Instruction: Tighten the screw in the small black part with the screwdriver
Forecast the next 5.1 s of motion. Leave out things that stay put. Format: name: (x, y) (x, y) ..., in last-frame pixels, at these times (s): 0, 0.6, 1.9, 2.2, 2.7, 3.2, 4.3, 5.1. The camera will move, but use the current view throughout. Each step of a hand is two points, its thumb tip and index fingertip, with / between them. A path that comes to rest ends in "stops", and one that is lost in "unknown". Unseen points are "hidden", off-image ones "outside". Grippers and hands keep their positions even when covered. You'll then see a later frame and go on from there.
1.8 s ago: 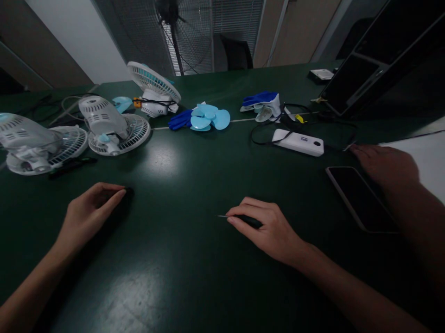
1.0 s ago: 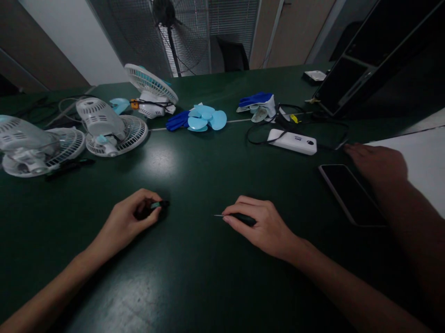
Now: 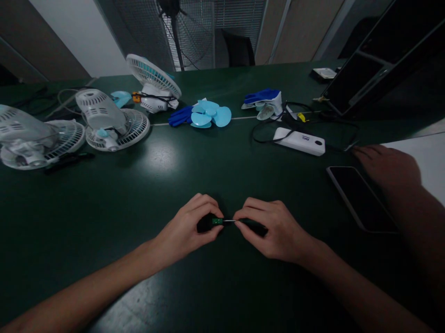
dark-handled screwdriver: (249, 223) (258, 211) (254, 214) stops
small black plastic part: (213, 222) (208, 229) (136, 191) stops
left hand: (220, 227)/(223, 221) (208, 234)/(218, 228) (114, 187)/(108, 179) (126, 191)/(127, 178) (126, 188)/(127, 179) (126, 188)/(126, 179) (134, 196)/(135, 186) (135, 194)/(136, 186)
right hand: (239, 225)/(233, 224) (246, 210)/(238, 208) (242, 215)/(235, 211) stops

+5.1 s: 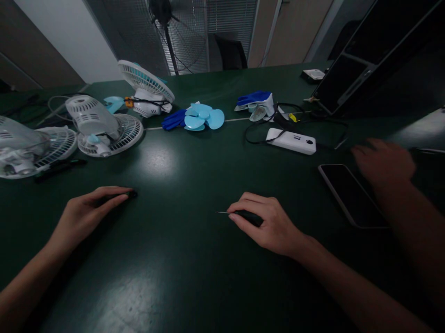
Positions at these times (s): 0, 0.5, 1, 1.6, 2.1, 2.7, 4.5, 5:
dark-handled screwdriver: (245, 216) (245, 215) (244, 216) (243, 217) (248, 221) (251, 223) hidden (294, 194)
small black plastic part: (131, 194) (130, 193) (129, 187) (130, 187) (198, 218) (212, 225) (96, 181) (96, 181)
tiny green circuit board: hidden hidden hidden (126, 186) (200, 217) (218, 224) hidden hidden
left hand: (127, 199)/(129, 191) (130, 193)/(128, 191) (130, 190)/(128, 183) (131, 192)/(128, 183) (202, 222)/(206, 217) (219, 229)/(224, 225) unknown
right hand: (234, 217)/(227, 214) (233, 218)/(227, 213) (233, 219)/(227, 213) (232, 219)/(226, 213) (237, 223)/(232, 222) (242, 224)/(237, 225) unknown

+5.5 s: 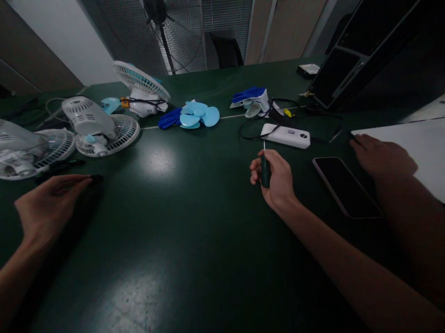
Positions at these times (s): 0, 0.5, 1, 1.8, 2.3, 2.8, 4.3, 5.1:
dark-handled screwdriver: (265, 168) (265, 170) (263, 170) (263, 172) (262, 172) (261, 191) (265, 208) (260, 167)
small black plastic part: (96, 179) (98, 177) (101, 172) (103, 171) (110, 171) (213, 217) (210, 234) (122, 184)
left hand: (94, 184)/(88, 178) (96, 180)/(89, 177) (101, 174)/(92, 169) (104, 172)/(94, 166) (113, 173)/(105, 168) (218, 222)/(221, 214) (207, 237)/(218, 230) (120, 193)/(115, 184)
right hand: (264, 150)/(261, 154) (263, 151)/(259, 156) (262, 151)/(258, 156) (260, 152)/(257, 157) (258, 153)/(255, 159) (249, 187)/(243, 190) (251, 203)/(243, 200) (247, 164)/(242, 164)

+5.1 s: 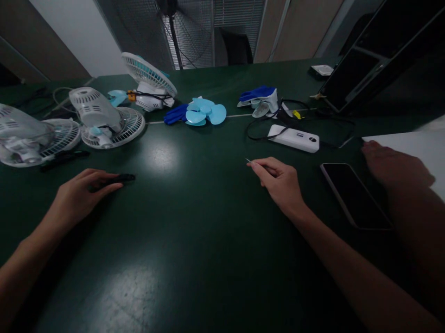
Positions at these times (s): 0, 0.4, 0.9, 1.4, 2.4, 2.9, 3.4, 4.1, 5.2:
dark-handled screwdriver: (266, 169) (266, 169) (267, 171) (267, 171) (266, 170) (266, 171) (266, 171) (265, 172) (255, 200)
small black plastic part: (124, 178) (127, 179) (127, 179) (127, 179) (129, 179) (128, 179) (127, 181) (128, 179) (220, 207)
left hand: (122, 187)/(117, 178) (117, 190)/(116, 182) (110, 186)/(110, 181) (115, 179)/(111, 167) (124, 182)/(129, 174) (123, 180)/(126, 174) (116, 195)/(125, 176) (123, 187)/(125, 177) (224, 213)/(226, 207)
right hand: (253, 165)/(247, 165) (254, 166)/(248, 165) (254, 167)/(248, 166) (254, 167)/(247, 167) (252, 167)/(246, 167) (252, 168)/(246, 168) (252, 168)/(246, 168) (251, 169)/(245, 169) (244, 205)/(242, 206)

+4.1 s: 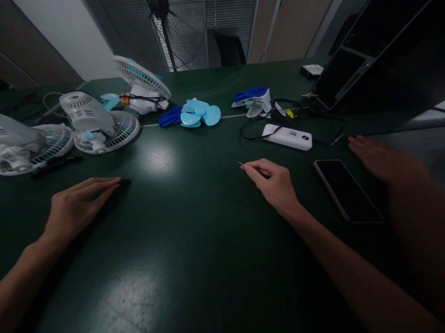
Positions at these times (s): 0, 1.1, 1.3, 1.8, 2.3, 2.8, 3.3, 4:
dark-handled screwdriver: (260, 171) (251, 200) (249, 201) (249, 195) (253, 187) stops
small black plastic part: (124, 183) (216, 208) (215, 208) (217, 208) (167, 215) (113, 179) stops
tiny green circuit board: hidden (220, 207) (220, 207) (207, 220) (192, 236) (192, 236) (191, 238) (117, 184)
left hand: (118, 191)/(120, 182) (221, 214)/(223, 207) (221, 214)/(223, 207) (220, 214)/(223, 208) (162, 221)/(169, 211) (122, 192)/(121, 173) (178, 246)/(192, 233) (115, 193)/(115, 185)
right hand: (246, 168)/(241, 169) (240, 205)/(239, 206) (240, 206)/(238, 207) (234, 198)/(233, 200) (239, 188)/(238, 188) stops

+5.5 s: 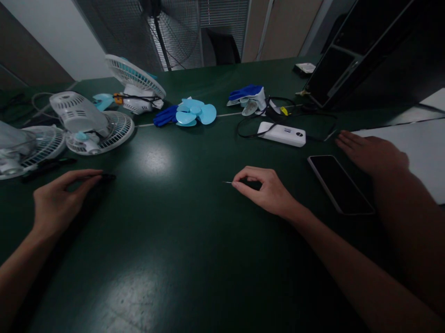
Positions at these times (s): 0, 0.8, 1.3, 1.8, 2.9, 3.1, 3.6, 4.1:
dark-handled screwdriver: (248, 184) (248, 184) (248, 184) (248, 184) (248, 185) (248, 185) (249, 194) (244, 201)
small black plastic part: (108, 178) (109, 177) (110, 177) (107, 177) (108, 176) (124, 179) (219, 210) (208, 210)
tiny green circuit board: hidden hidden hidden (104, 175) (104, 175) (121, 177) (220, 212) (213, 208)
left hand: (102, 180)/(99, 171) (106, 182)/(105, 173) (104, 180)/(104, 171) (104, 181)/(100, 173) (105, 182)/(97, 177) (120, 185)/(115, 179) (215, 220)/(223, 218) (213, 215)/(218, 209)
right hand: (235, 186)/(232, 185) (235, 186)/(233, 185) (235, 186)/(232, 185) (235, 186)/(233, 185) (235, 186)/(232, 186) (235, 187)/(232, 186) (236, 199)/(236, 199) (234, 205)/(234, 207)

